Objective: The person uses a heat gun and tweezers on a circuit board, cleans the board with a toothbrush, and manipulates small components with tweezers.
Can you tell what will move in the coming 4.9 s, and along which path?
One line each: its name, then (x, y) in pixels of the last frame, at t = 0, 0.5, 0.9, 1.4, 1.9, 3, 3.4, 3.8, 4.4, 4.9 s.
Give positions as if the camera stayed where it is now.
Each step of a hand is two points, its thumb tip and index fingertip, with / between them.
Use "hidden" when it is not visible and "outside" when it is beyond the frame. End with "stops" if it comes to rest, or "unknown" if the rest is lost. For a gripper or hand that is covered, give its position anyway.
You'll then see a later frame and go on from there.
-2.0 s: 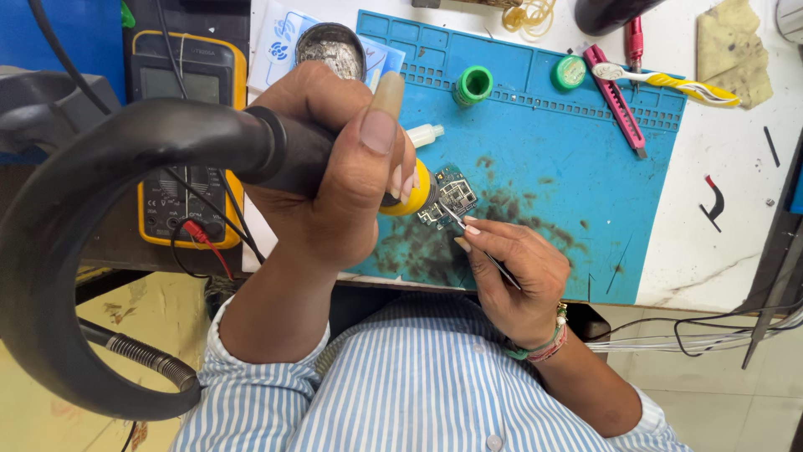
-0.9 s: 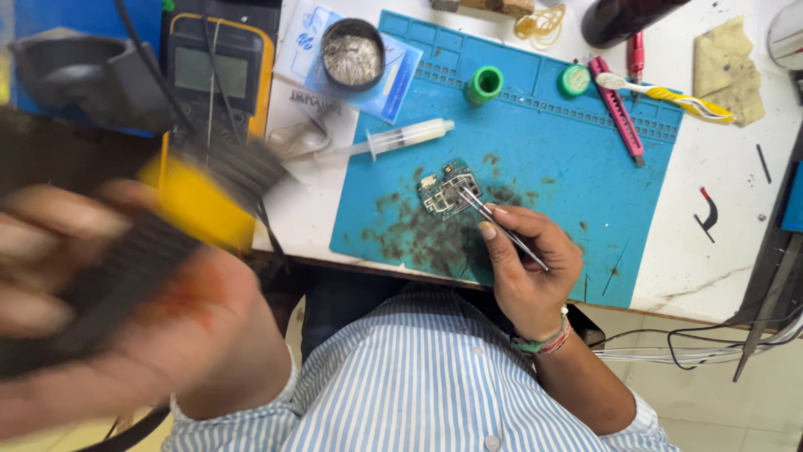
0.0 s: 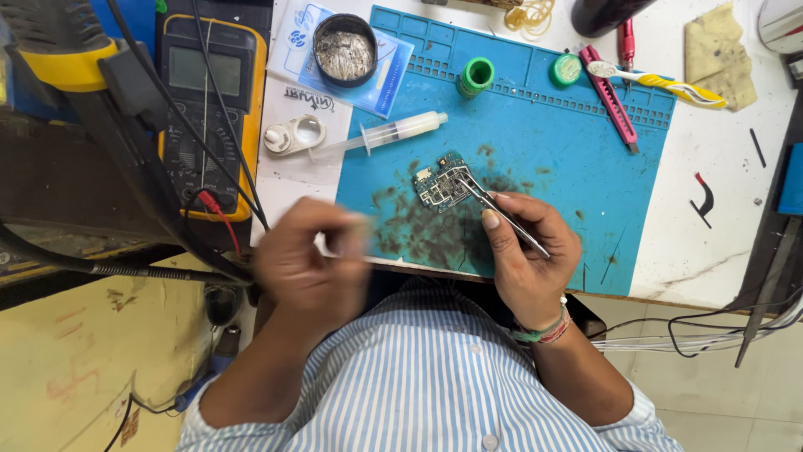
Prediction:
curved metal tweezers: (507, 217) (512, 209) (514, 213) (515, 217) (516, 220) (525, 208) stops
left hand: (357, 232)/(342, 217) (439, 219)/(417, 160) (439, 224)/(422, 155) (442, 223)/(423, 156) (443, 222)/(424, 155) (443, 223)/(425, 161) stops
right hand: (492, 215)/(502, 199) (500, 208)/(506, 193) (505, 209)/(511, 196) (502, 211)/(510, 200) (507, 216)/(512, 205) (511, 206)/(513, 192) (507, 207)/(512, 196) stops

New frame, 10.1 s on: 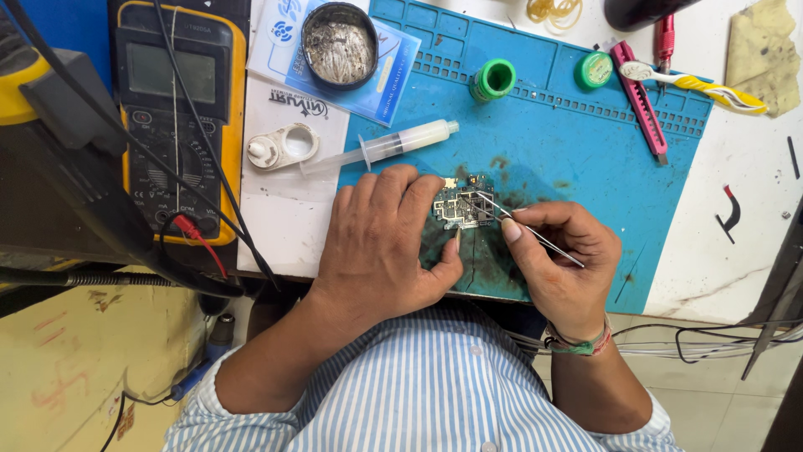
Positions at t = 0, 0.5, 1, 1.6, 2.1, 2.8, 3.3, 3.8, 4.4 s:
curved metal tweezers: (532, 231) (565, 227) (626, 246) (540, 259) (532, 268) (521, 272) stops
small circuit board: (463, 202) (475, 201) (477, 200) (486, 203) stops
left hand: (450, 247)/(432, 183) (469, 249)/(429, 198) (463, 248)/(439, 193) (469, 253)/(478, 159) (472, 256)/(463, 177) stops
right hand: (513, 227)/(522, 216) (583, 231)/(568, 210) (664, 263)/(629, 249) (524, 246)/(537, 232) (515, 251)/(525, 243) (506, 255)/(514, 247) stops

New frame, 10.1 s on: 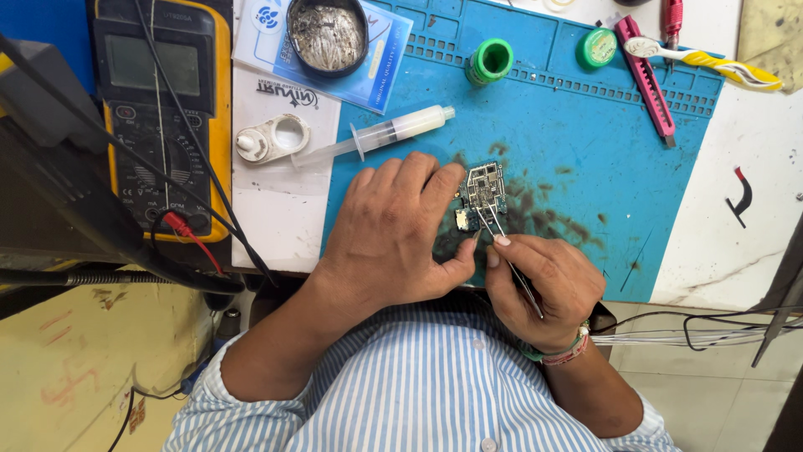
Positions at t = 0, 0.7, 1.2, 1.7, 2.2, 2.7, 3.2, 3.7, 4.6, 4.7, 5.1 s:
curved metal tweezers: (512, 264) (514, 266) (559, 234) (603, 156) stops
small circuit board: (481, 195) (481, 195) (478, 197) (473, 197) (473, 193) (471, 199) (471, 193) (467, 197) (463, 191) (463, 192) (468, 180)
yellow and white toothbrush: (703, 59) (703, 59) (703, 59) (690, 66) (533, 221) (536, 215) (535, 204) (532, 219) (522, 219) (520, 217) (537, 199)
left hand: (466, 249)/(455, 169) (466, 249)/(455, 169) (464, 246)/(455, 173) (458, 245)/(451, 170) (459, 243)/(452, 171) (459, 244)/(454, 169) (459, 245)/(450, 170) (462, 244)/(451, 164) (462, 238)/(445, 159) (461, 240)/(443, 161) (474, 227)/(443, 152)
right hand: (495, 246)/(502, 239) (497, 247)/(503, 241) (537, 226)/(553, 201) (705, 95)/(699, 75) (540, 238)/(519, 217) (541, 231)/(514, 206) (549, 228)/(522, 203) (538, 239)/(513, 209) (533, 245)/(505, 207) (535, 242)/(507, 207) (540, 204)/(540, 184)

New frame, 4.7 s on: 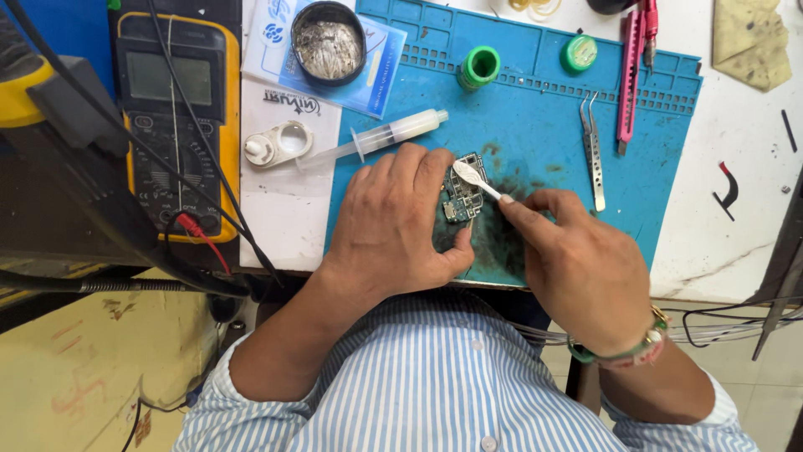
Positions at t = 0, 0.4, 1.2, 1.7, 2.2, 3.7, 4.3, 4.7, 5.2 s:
yellow and white toothbrush: (517, 208) (533, 190) (554, 179) (527, 183) (519, 181) (531, 175) (519, 175) (511, 180) (535, 177)
left hand: (463, 235)/(443, 159) (475, 222)/(443, 150) (464, 237)/(451, 162) (459, 233)/(451, 168) (458, 233)/(448, 167) (455, 232)/(445, 165) (455, 234)/(448, 167) (457, 234)/(449, 167) (454, 232)/(428, 167)
right hand: (534, 236)/(506, 202) (538, 199)/(537, 179) (564, 185)/(554, 171) (549, 196)/(520, 183) (545, 197)/(517, 184) (554, 185)/(525, 176) (540, 188)/(519, 177) (534, 196)/(508, 183) (556, 188)/(536, 177)

